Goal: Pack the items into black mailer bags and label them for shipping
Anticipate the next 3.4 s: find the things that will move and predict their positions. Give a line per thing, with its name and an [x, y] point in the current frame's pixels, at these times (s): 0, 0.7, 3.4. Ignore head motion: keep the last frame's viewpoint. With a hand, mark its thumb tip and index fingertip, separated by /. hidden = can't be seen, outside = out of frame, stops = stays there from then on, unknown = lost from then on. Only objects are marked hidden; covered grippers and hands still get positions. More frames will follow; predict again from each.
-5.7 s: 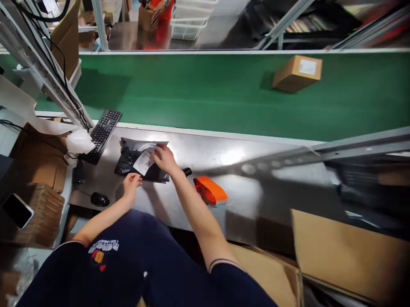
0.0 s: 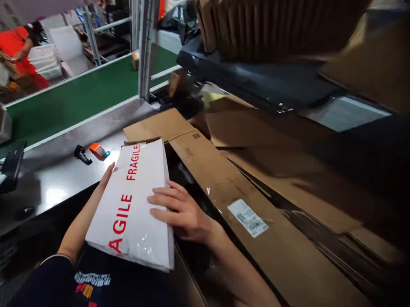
flat white FRAGILE box: [133, 203] [44, 151] [60, 165]
left hand: [111, 164]/[122, 167] [36, 168]/[37, 164] [51, 183]/[46, 175]
right hand: [164, 211]/[153, 209] [73, 169]/[75, 169] [68, 164]/[74, 159]

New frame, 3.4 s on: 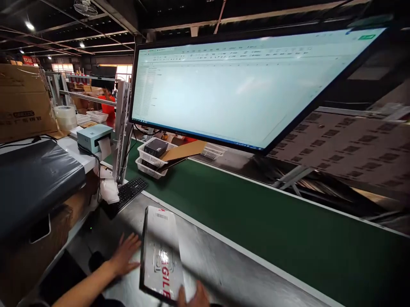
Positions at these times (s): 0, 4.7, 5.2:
flat white FRAGILE box: [161, 253] [158, 242] [158, 242]
black computer mouse: [96, 261] hidden [99, 253]

